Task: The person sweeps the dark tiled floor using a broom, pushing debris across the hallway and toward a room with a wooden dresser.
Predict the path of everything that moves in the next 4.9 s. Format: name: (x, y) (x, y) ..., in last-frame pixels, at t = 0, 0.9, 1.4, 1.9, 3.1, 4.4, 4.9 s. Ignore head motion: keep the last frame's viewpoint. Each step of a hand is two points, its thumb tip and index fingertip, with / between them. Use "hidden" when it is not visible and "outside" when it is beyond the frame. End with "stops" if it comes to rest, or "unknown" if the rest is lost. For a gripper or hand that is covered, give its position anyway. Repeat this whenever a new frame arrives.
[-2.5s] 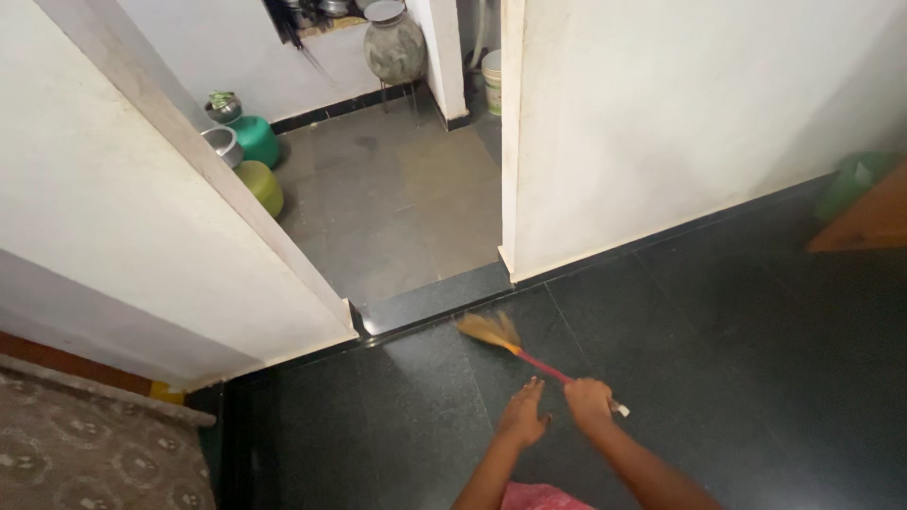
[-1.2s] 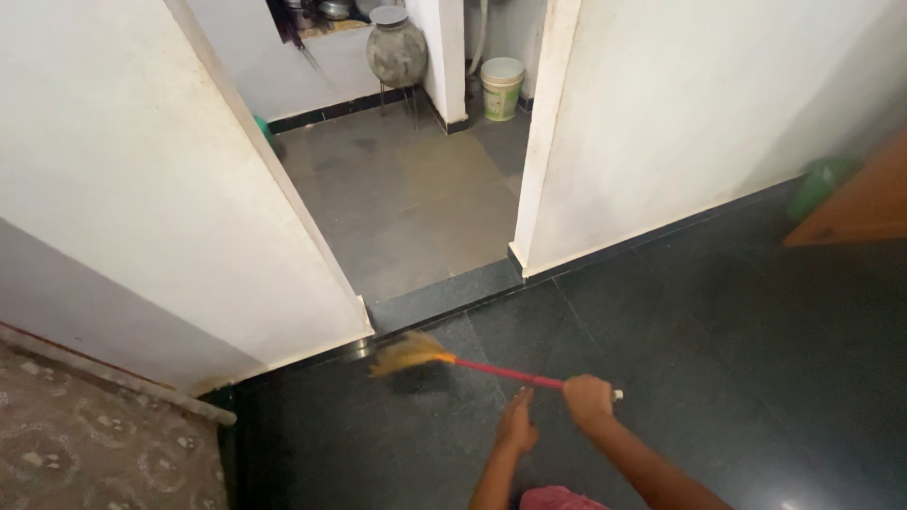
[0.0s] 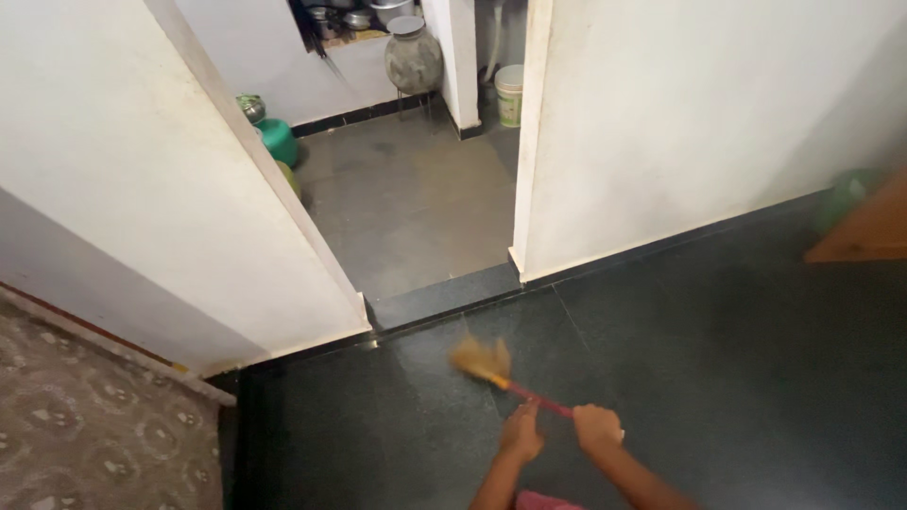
grass broom with pink handle: (519, 390) (504, 407) (514, 369) (472, 427) (511, 393) (487, 422) (523, 412)
left hand: (546, 430)/(537, 393) (543, 433)/(529, 397) (537, 436)/(525, 401) (531, 449)/(517, 412) (530, 465)/(519, 429) (556, 465)/(549, 424) (586, 480)/(576, 428)
right hand: (584, 419)/(583, 419) (569, 420)/(570, 422) (578, 403)/(577, 405) (560, 436)/(564, 431) (571, 436)/(571, 438) (579, 448)/(579, 450) (593, 448)/(594, 447)

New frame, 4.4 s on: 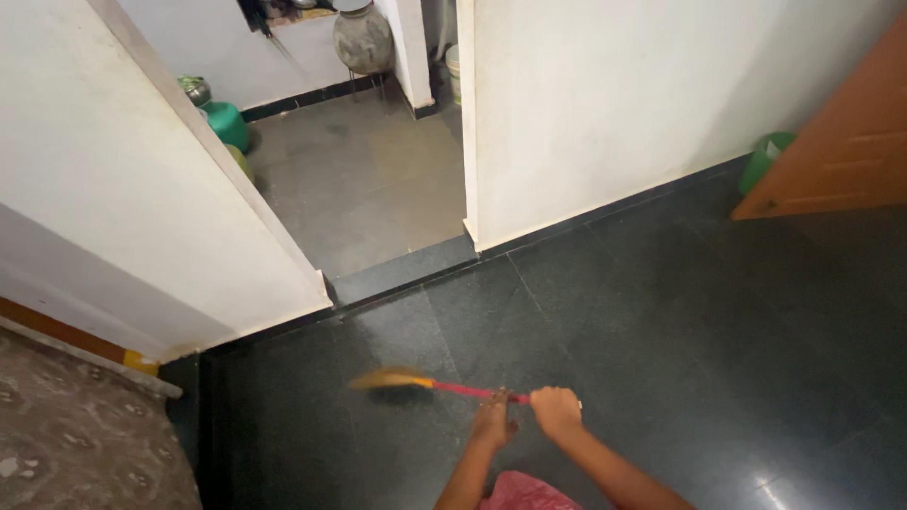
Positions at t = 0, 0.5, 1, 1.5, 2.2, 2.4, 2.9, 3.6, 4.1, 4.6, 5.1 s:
grass broom with pink handle: (453, 388) (488, 375) (494, 357) (477, 398) (497, 403) (467, 405) (522, 382) (505, 379) (465, 430) (510, 413) (477, 417)
left hand: (519, 421)/(512, 385) (548, 432)/(538, 385) (550, 438)/(533, 388) (547, 449)/(535, 401) (543, 457)/(531, 407) (541, 459)/(532, 414) (540, 461)/(526, 410) (533, 473)/(520, 421) (530, 480)/(519, 425) (527, 485)/(514, 436) (546, 498)/(533, 449)
right hand: (540, 404)/(541, 406) (554, 403)/(554, 403) (565, 390)/(565, 393) (556, 412)/(557, 415) (561, 429)/(560, 430) (550, 429)/(552, 428) (569, 416)/(570, 419) (559, 424)/(559, 424) (547, 448)/(547, 449) (561, 445)/(560, 444) (561, 452)/(561, 454)

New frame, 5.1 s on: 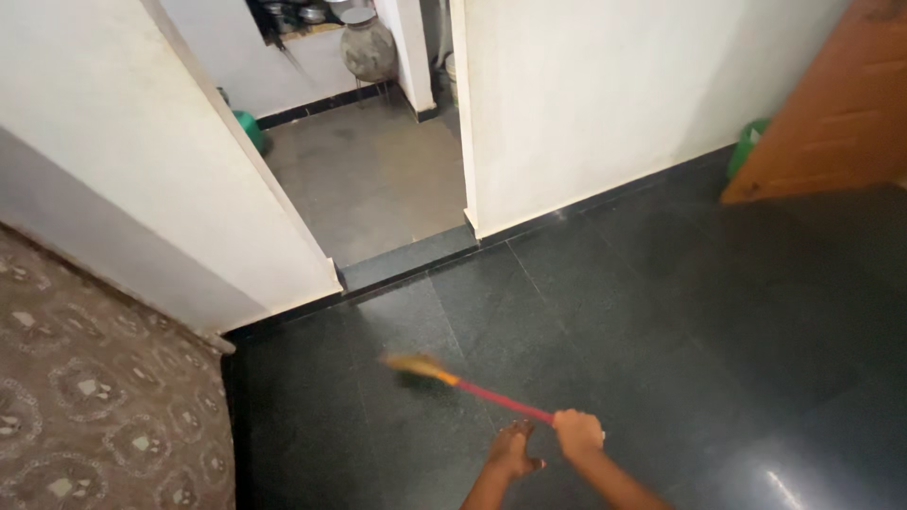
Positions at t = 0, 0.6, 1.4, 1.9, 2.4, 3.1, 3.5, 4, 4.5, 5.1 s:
grass broom with pink handle: (480, 391) (486, 421) (503, 403) (528, 367) (487, 419) (496, 446) (523, 384) (507, 443) (555, 400) (517, 401)
left hand: (546, 464)/(534, 420) (554, 459)/(536, 411) (567, 447)/(548, 398) (567, 451)/(547, 403) (560, 464)/(540, 413) (549, 489)/(534, 436) (546, 489)/(532, 437) (548, 495)/(535, 442) (556, 496)/(537, 440) (565, 488)/(547, 435)
right hand: (561, 421)/(561, 424) (560, 442)/(563, 438) (575, 415)/(576, 418) (593, 405)/(593, 408) (574, 440)/(581, 440) (578, 460)/(578, 461) (588, 436)/(589, 437) (585, 466)/(585, 467) (605, 446)/(605, 451) (597, 442)/(597, 446)

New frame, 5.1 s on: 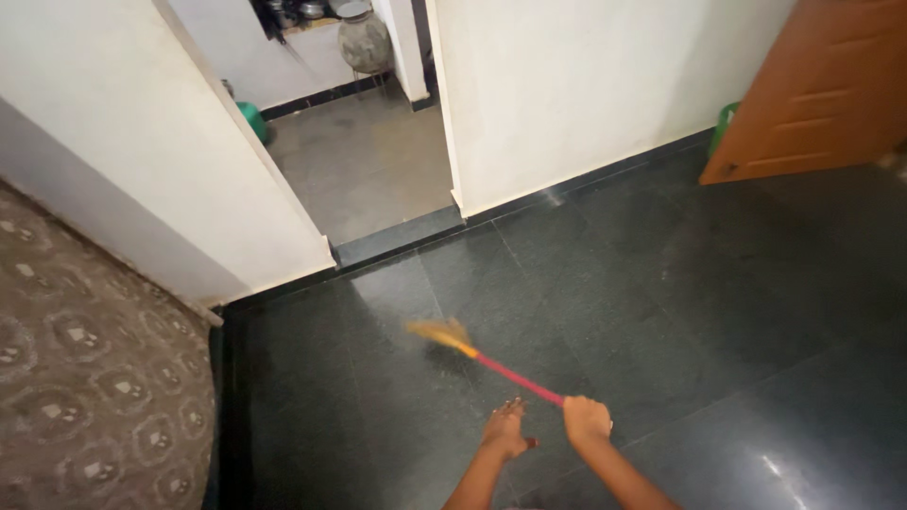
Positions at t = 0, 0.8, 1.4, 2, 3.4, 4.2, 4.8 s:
grass broom with pink handle: (497, 367) (508, 372) (498, 412) (535, 411) (513, 391) (519, 407) (504, 451)
left hand: (539, 446)/(525, 399) (552, 439)/(535, 391) (547, 442)/(525, 396) (543, 455)/(524, 407) (541, 478)/(524, 427) (551, 488)/(532, 436) (563, 493)/(543, 441)
right hand: (572, 405)/(572, 410) (584, 405)/(584, 408) (575, 417)/(576, 417) (582, 437)/(583, 438) (587, 446)/(588, 445) (593, 464)/(601, 465) (595, 483)/(599, 482)

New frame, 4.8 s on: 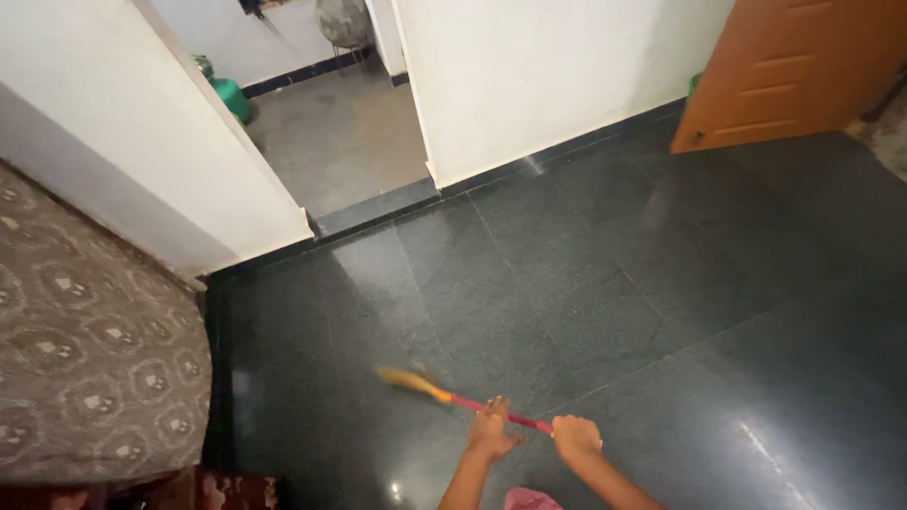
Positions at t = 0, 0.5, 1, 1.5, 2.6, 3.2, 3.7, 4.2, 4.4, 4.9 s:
grass broom with pink handle: (472, 405) (534, 381) (497, 380) (497, 419) (476, 410) (503, 430) (516, 396) (482, 429) (499, 409) (520, 432)
left hand: (524, 440)/(508, 395) (526, 442)/(508, 398) (528, 442)/(507, 399) (516, 458)/(498, 411) (513, 470)/(499, 422) (522, 474)/(510, 424) (524, 483)/(511, 432) (531, 490)/(513, 436) (525, 477)/(509, 424) (547, 481)/(526, 426)
right hand: (555, 431)/(559, 431) (581, 412)/(581, 412) (569, 412)/(572, 412) (565, 440)/(564, 439) (556, 454)/(565, 455) (568, 469)/(568, 468) (575, 451)/(575, 454) (562, 462)/(566, 462) (581, 443)/(581, 445) (589, 439)/(589, 441)

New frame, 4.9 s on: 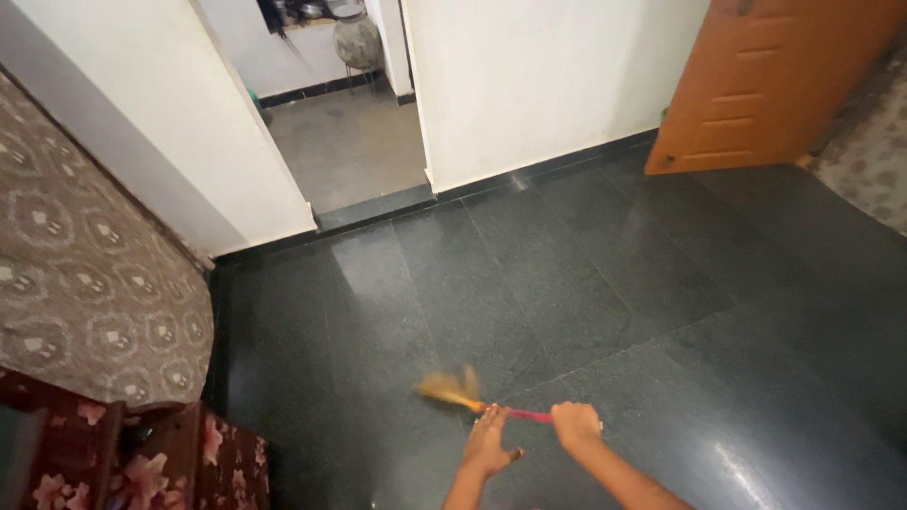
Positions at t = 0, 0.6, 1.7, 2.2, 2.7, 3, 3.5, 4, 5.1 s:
grass broom with pink handle: (500, 411) (524, 398) (512, 423) (517, 382) (486, 443) (486, 405) (477, 457) (512, 403) (529, 453)
left hand: (523, 453)/(505, 404) (529, 460)/(508, 412) (518, 466)/(497, 417) (513, 474)/(494, 425) (505, 480)/(483, 431) (501, 485)/(479, 436) (500, 483)/(480, 434) (505, 485)/(485, 435) (530, 500)/(512, 445)
right hand: (563, 417)/(564, 420) (585, 420)/(584, 420) (572, 431)/(571, 430) (579, 414)/(578, 413) (560, 450)/(560, 451) (559, 432)/(560, 433) (550, 464)/(552, 463) (570, 438)/(570, 440) (592, 482)/(590, 479)

